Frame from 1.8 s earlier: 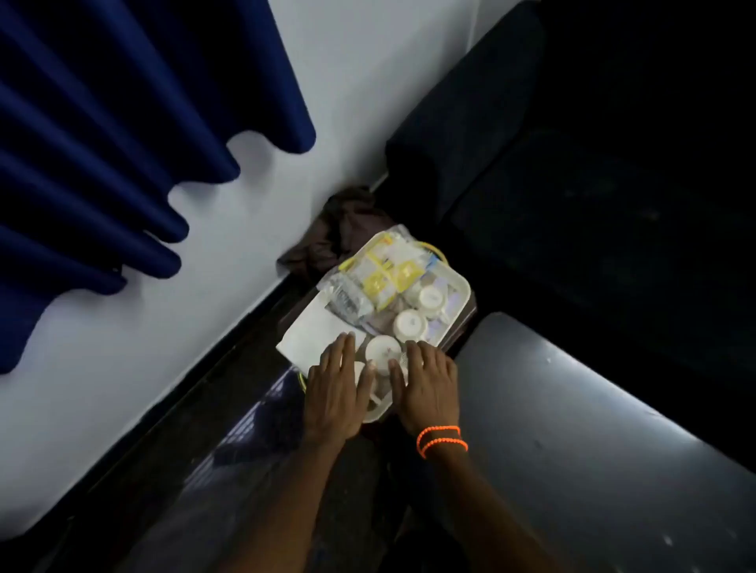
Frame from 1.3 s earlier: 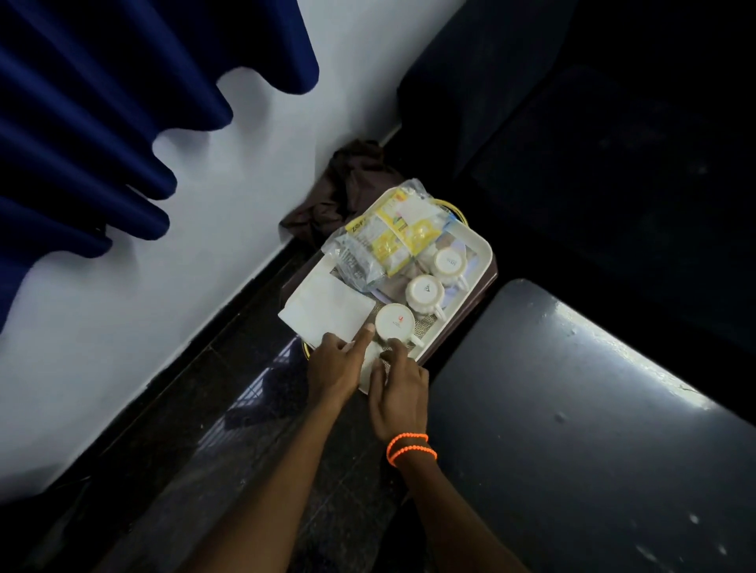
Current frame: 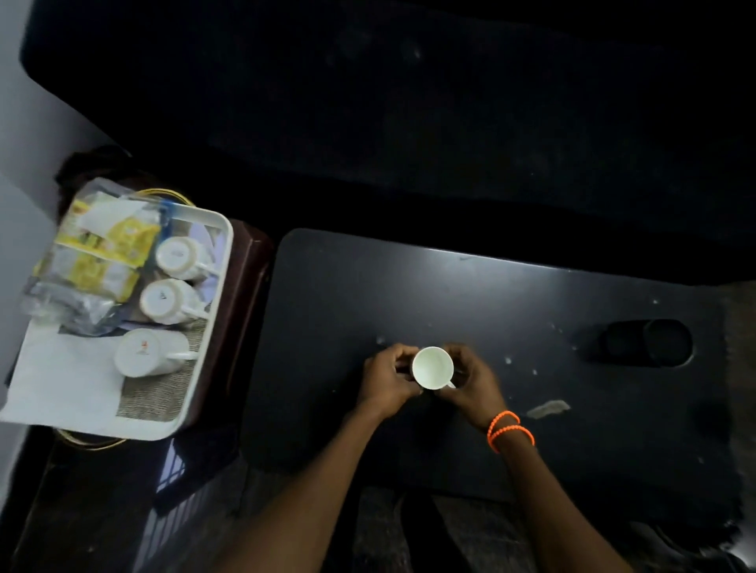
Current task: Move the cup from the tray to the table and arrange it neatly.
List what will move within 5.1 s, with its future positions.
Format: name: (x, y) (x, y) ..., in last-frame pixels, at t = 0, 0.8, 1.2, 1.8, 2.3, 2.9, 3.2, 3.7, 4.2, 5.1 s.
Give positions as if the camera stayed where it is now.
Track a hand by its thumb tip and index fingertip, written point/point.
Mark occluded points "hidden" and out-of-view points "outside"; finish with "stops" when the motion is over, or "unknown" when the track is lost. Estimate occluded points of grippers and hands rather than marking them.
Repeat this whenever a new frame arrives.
white mug: (151, 353) (151, 353) (145, 362) (285, 372) (385, 385) (401, 380) stops
white patterned teacup: (170, 301) (170, 301) (170, 301) (170, 301) (170, 301) (170, 301) (170, 301) (163, 313) (287, 325) (365, 361)
left hand: (419, 395)/(416, 357) (166, 323)/(152, 321) (129, 332)/(134, 348) (284, 408)/(275, 352) (380, 406)/(383, 366) (363, 398)/(382, 351) (217, 311)/(204, 292) (154, 295)/(166, 296) (292, 366)/(280, 309) (358, 393)/(353, 341)
right hand: (433, 396)/(442, 359) (257, 357)/(247, 332) (171, 344)/(174, 359) (305, 391)/(308, 367) (395, 407)/(404, 397) (364, 424)/(364, 418) (271, 354)/(266, 351) (192, 299)/(191, 320) (316, 320)/(316, 310) (407, 337)/(386, 327)

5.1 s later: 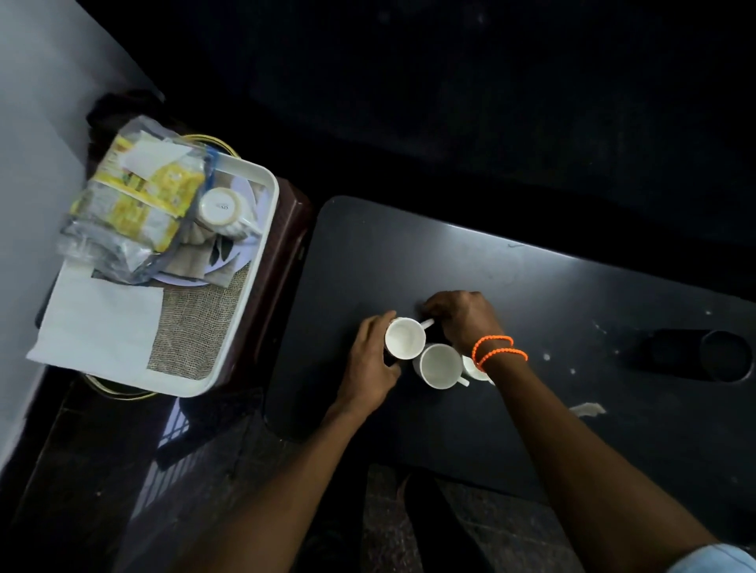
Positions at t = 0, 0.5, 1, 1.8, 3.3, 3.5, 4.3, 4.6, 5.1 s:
white mug: (475, 369) (475, 369) (475, 369) (475, 369) (475, 369) (487, 366) (518, 436) (524, 454) (524, 463)
white patterned teacup: (224, 211) (225, 212) (235, 227) (418, 293) stops
left hand: (391, 371)/(391, 318) (215, 208)/(191, 204) (236, 219)/(207, 222) (413, 321)/(410, 278) (488, 400)/(476, 365) (493, 391)/(465, 339) (493, 459)/(505, 402) (488, 471)/(506, 414) (441, 452)/(460, 415)
right hand: (447, 319)/(426, 307) (279, 248)/(272, 221) (261, 231)/(260, 220) (439, 306)/(429, 300) (521, 361)/(500, 355) (521, 359)/(504, 348) (542, 427)/(522, 425) (543, 440)/(520, 437) (556, 436)/(543, 443)

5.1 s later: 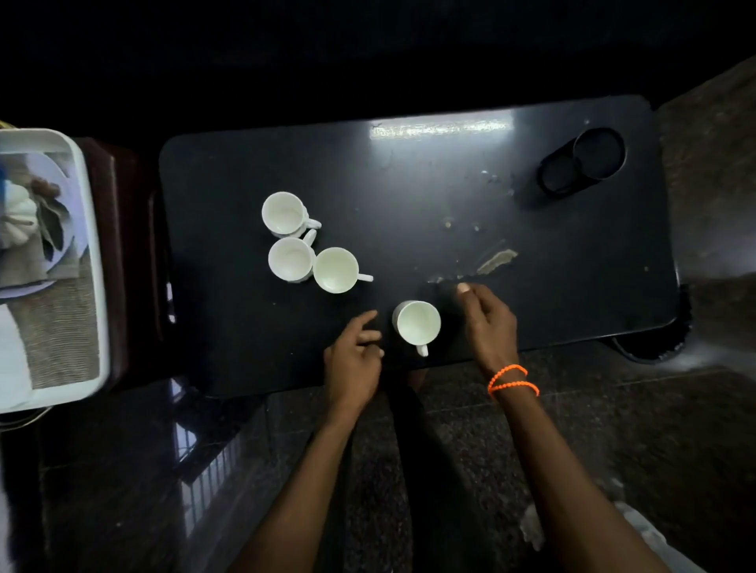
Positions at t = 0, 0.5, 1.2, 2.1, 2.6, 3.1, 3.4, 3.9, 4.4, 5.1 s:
white mug: (335, 269) (333, 272) (321, 339) stops
white patterned teacup: (292, 259) (292, 259) (292, 259) (292, 259) (299, 257) (382, 245) (395, 237) stops
white patterned teacup: (285, 214) (285, 214) (285, 214) (285, 214) (285, 214) (285, 214) (285, 214) (285, 214) (285, 217) (293, 244)
left hand: (369, 350)/(376, 310) (333, 305)/(325, 279) (312, 364)/(309, 323) (354, 360)/(313, 311) (276, 234)/(295, 244) (349, 216)/(374, 239) (365, 208)/(385, 235) (334, 205)/(356, 216) (260, 187)/(280, 203) (287, 231)/(290, 227)
right hand: (461, 290)/(455, 303) (350, 231)/(355, 266) (348, 324)/(338, 323) (387, 327)/(415, 293) (306, 262)/(303, 245) (402, 233)/(387, 234) (415, 221)/(398, 224) (399, 219)/(399, 211) (292, 238)/(291, 227) (306, 265)/(303, 232)

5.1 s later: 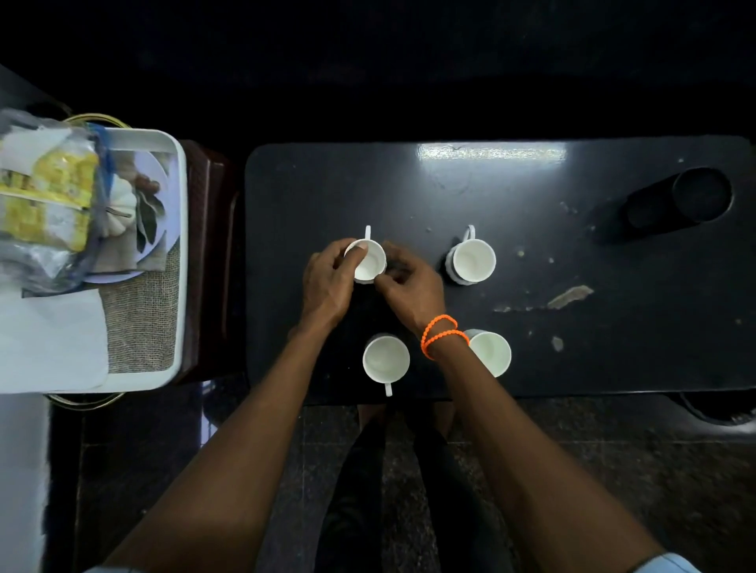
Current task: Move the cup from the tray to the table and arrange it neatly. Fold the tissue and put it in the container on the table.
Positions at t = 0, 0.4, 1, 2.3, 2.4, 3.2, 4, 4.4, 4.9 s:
white mug: (489, 353) (489, 353) (478, 346) (474, 356) stops
white paper tissue: (52, 341) (52, 341) (52, 341) (52, 341) (52, 341) (39, 309) (365, 190) (585, 218) (732, 210)
left hand: (365, 247)/(363, 243) (386, 280)/(362, 241) (419, 334)/(356, 296) (123, 317)/(121, 306) (65, 341)/(56, 328) outside (360, 189)/(359, 184) (582, 219)/(587, 218) (714, 213)/(712, 214)
right hand: (376, 283)/(376, 249) (450, 258)/(473, 239) (448, 343)/(487, 320) (154, 303)/(153, 277) (120, 309)/(123, 284) (30, 308)/(37, 294) (391, 196)/(392, 184) (621, 248)/(628, 227) outside

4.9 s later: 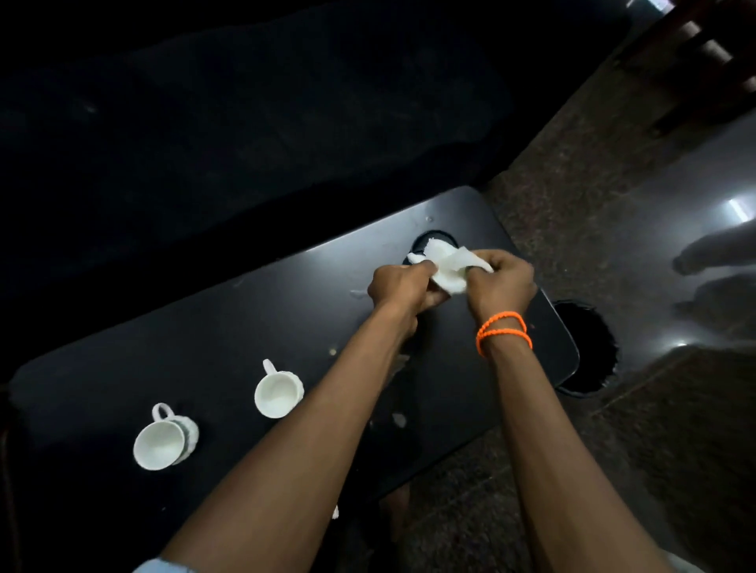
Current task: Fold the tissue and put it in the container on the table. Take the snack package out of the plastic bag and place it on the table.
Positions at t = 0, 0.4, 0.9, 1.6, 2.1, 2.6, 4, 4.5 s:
white paper tissue: (450, 265) (452, 240) (437, 245) (437, 252) (402, 338) (389, 375) (357, 399) (357, 399)
black cylindrical container: (430, 246) (430, 246) (430, 246) (429, 268) (397, 350) (384, 385) (364, 392) (364, 392)
left hand: (434, 275)/(434, 275) (404, 245)/(406, 249) (394, 256)/(400, 255) (376, 238)/(411, 253) (341, 321)/(379, 330) (324, 358)/(365, 364) outside outside
right hand: (473, 269)/(466, 256) (466, 245)/(473, 226) (451, 233)/(462, 216) (491, 251)/(453, 263) (457, 334)/(421, 342) (441, 368)/(409, 375) outside outside

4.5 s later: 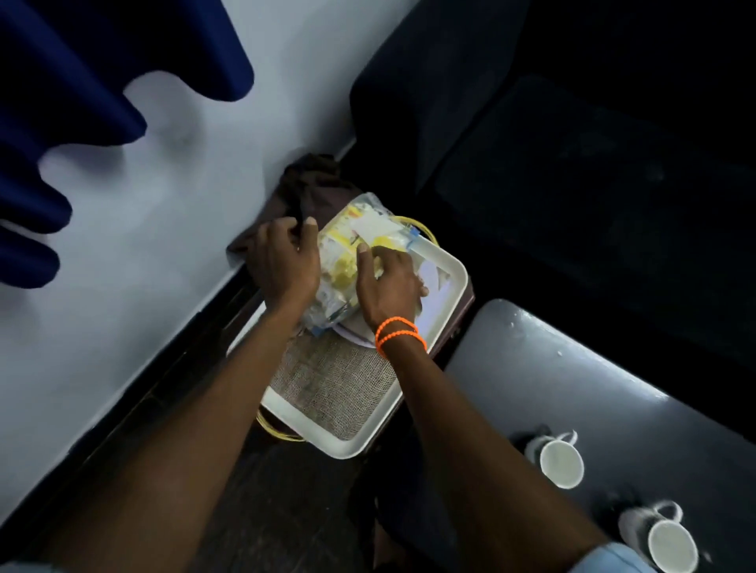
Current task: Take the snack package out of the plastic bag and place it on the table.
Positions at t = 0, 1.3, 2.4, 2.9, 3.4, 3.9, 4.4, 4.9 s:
clear plastic zip bag: (348, 256) (492, 400) (547, 455) (517, 470) (500, 454) (502, 447) (512, 455) (489, 435)
green snack packet: hidden hidden hidden hidden (460, 396) (570, 344) (572, 384) (572, 384)
brown and white snack packet: hidden hidden hidden hidden hidden (494, 421) (494, 421) (479, 401)
left hand: (307, 223)/(302, 238) (495, 406)/(477, 400) (517, 429)/(539, 433) (471, 406)/(471, 413) (421, 394)/(413, 370) (425, 377)/(434, 364) (454, 376)/(468, 385) (419, 358)/(421, 354)
right hand: (363, 247)/(368, 254) (495, 403)/(479, 418) (526, 435)/(543, 412) (567, 426)/(568, 413) (448, 414)/(447, 413) (589, 349)/(589, 343) (521, 401)/(509, 398) (463, 414)/(460, 395)

